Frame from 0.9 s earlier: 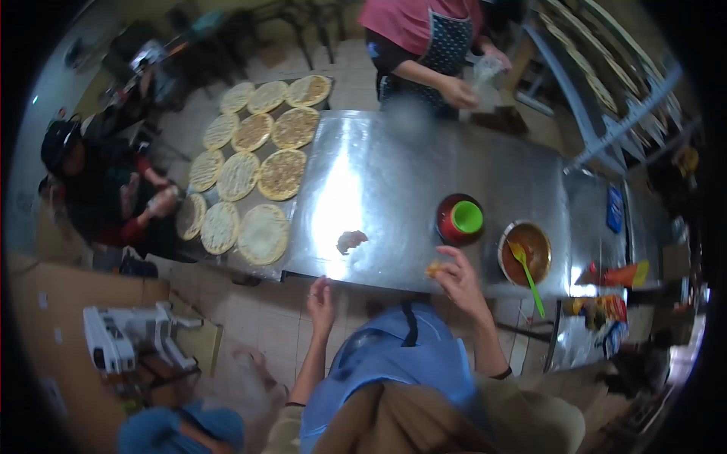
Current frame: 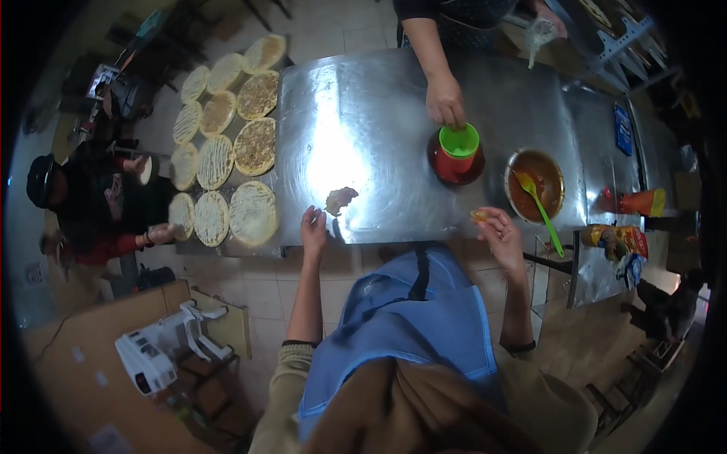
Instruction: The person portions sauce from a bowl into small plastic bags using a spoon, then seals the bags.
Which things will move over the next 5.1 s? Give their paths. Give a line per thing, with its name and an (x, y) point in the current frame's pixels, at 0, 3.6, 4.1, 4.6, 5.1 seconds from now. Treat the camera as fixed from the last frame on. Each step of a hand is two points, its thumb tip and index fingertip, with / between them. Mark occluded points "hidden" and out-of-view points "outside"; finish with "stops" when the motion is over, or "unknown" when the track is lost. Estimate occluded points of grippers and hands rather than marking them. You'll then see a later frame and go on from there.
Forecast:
orange dressing pouch with red top: (618, 241) hidden hidden hidden outside
small bite of pizza crust: (479, 216) hidden (494, 184) (489, 184) (484, 184)

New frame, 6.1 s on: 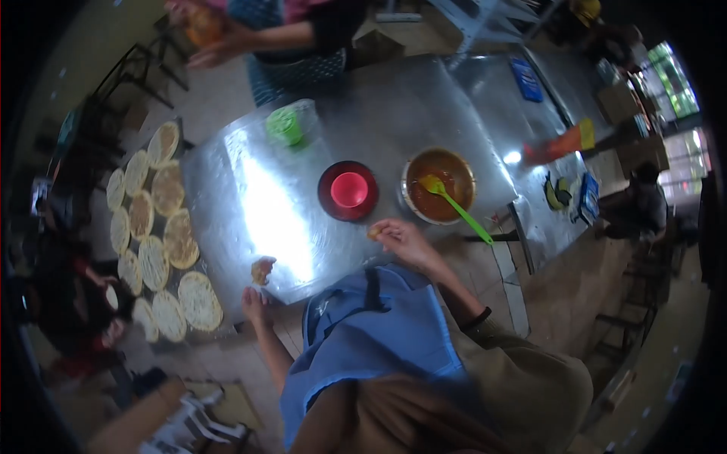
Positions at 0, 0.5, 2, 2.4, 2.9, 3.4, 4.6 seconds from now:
dark red bowl with pink cup: (349, 191) (349, 191) (336, 197) (237, 301) (258, 445) outside outside
sauce-covered pizza scrap: (262, 270) (262, 270) (258, 293) (280, 407) outside outside outside
left hand: (251, 288)/(247, 286) (253, 280)/(249, 280) (257, 299)/(258, 293) (286, 411)/(285, 405) outside outside outside
right hand: (379, 236)/(373, 228) (387, 226)/(381, 231) (353, 204)/(355, 206) (254, 299)/(259, 296) (259, 441)/(262, 434) outside outside

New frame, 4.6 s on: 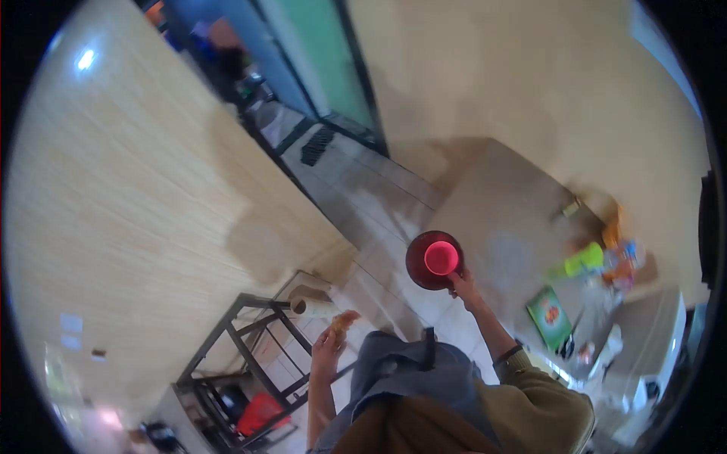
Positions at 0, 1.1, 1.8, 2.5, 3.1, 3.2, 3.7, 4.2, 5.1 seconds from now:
dark red bowl with pink cup: (436, 260) (363, 103) (319, 85) (263, 77) (249, 75) (248, 73) (244, 68) (258, 76) (254, 74)
sauce-covered pizza scrap: (344, 322) (307, 117) (257, 86) (234, 83) (215, 80) (215, 79) (216, 82) (222, 84) (221, 84)
left hand: (332, 331)/(335, 327) (299, 122)/(303, 124) (252, 89)/(255, 91) (232, 83)/(234, 85) (213, 80)/(214, 82) (212, 80)/(213, 81) (214, 80)/(215, 81) (221, 81)/(222, 84) (220, 82)/(221, 83)
right hand: (449, 272)/(449, 269) (366, 100)/(369, 103) (319, 81)/(322, 84) (265, 72)/(267, 73) (249, 70)/(252, 72) (247, 69)/(249, 71) (245, 66)/(246, 67) (260, 70)/(261, 69) (256, 67)/(258, 66)

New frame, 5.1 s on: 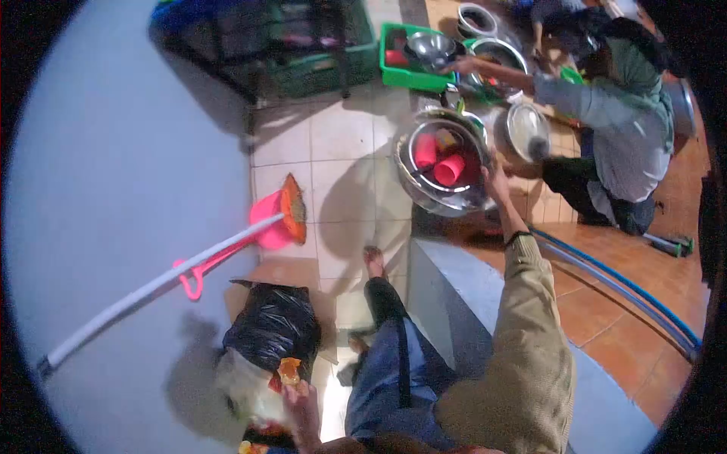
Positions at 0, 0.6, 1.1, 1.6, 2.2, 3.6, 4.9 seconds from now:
sauce-covered pizza scrap: (290, 372) outside outside outside (276, 450) (288, 408) hidden
left hand: (288, 390)/(290, 381) outside outside outside outside/(277, 451) (289, 415)/(286, 410) outside/(348, 451)
right hand: (481, 168)/(492, 158) (327, 290)/(327, 287) (308, 441)/(313, 441) (309, 450)/(311, 447) (296, 401)/(300, 395) (303, 387)/(306, 381) (310, 427)/(309, 423)

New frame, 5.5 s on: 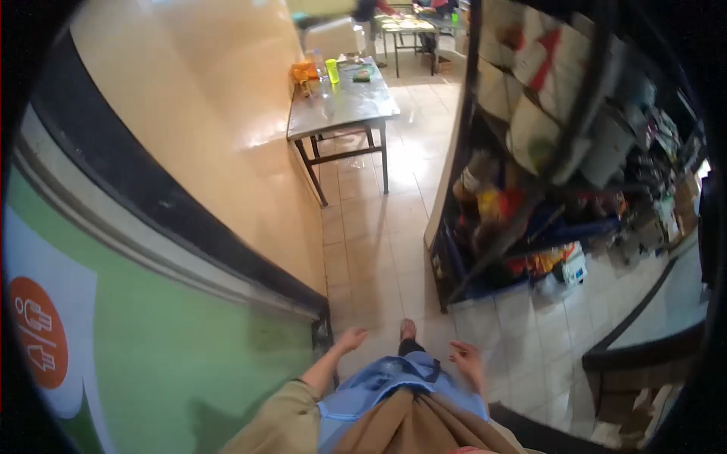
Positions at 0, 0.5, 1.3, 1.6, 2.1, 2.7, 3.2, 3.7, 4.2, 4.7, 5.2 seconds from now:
left hand: (363, 334)/(363, 331) (321, 325)/(323, 330) (331, 155)/(331, 156) (357, 105)/(357, 107) (424, 95)/(423, 98) (402, 110)/(401, 113) (412, 69)/(411, 71) (436, 58)/(436, 60) (440, 50)/(440, 51) (469, 31)/(469, 33) (475, 24)/(475, 26)
right hand: (454, 353)/(451, 344) (351, 125)/(345, 120) (384, 9)/(380, 8) (400, 8)/(398, 7) (463, 71)/(464, 70) (457, 67)/(456, 69) (476, 106)/(475, 107) (491, 87)/(490, 88) (490, 59)/(489, 60) (498, 67)/(496, 68) (495, 21)/(496, 24)

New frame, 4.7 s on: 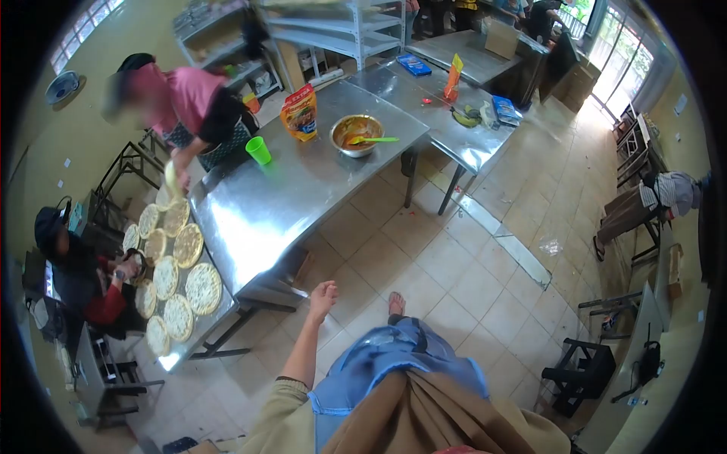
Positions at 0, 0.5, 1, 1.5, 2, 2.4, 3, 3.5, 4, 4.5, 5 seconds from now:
green spatula spoon: (373, 140) (373, 140) (362, 130) (373, 125) (381, 114) (384, 129) (363, 96) (344, 104) (367, 112) (368, 136) (353, 129)
left hand: (332, 286)/(334, 284) (330, 189)/(334, 192) (337, 145)/(337, 151) (339, 147)/(337, 152) (338, 147)/(336, 150) (338, 146)/(336, 149) (337, 145)/(334, 148) (336, 143)/(333, 147) (336, 142)/(333, 146) (339, 142)/(338, 146) (343, 146)/(343, 150)
right hand: (456, 367)/(453, 370) (401, 126)/(405, 130) (375, 134)/(373, 126) (387, 120)/(383, 119) (399, 107)/(397, 109) (394, 125)/(397, 131) (385, 83)/(374, 85) (351, 97)/(348, 98) (380, 104)/(379, 107) (375, 132)/(382, 135) (353, 125)/(349, 135)

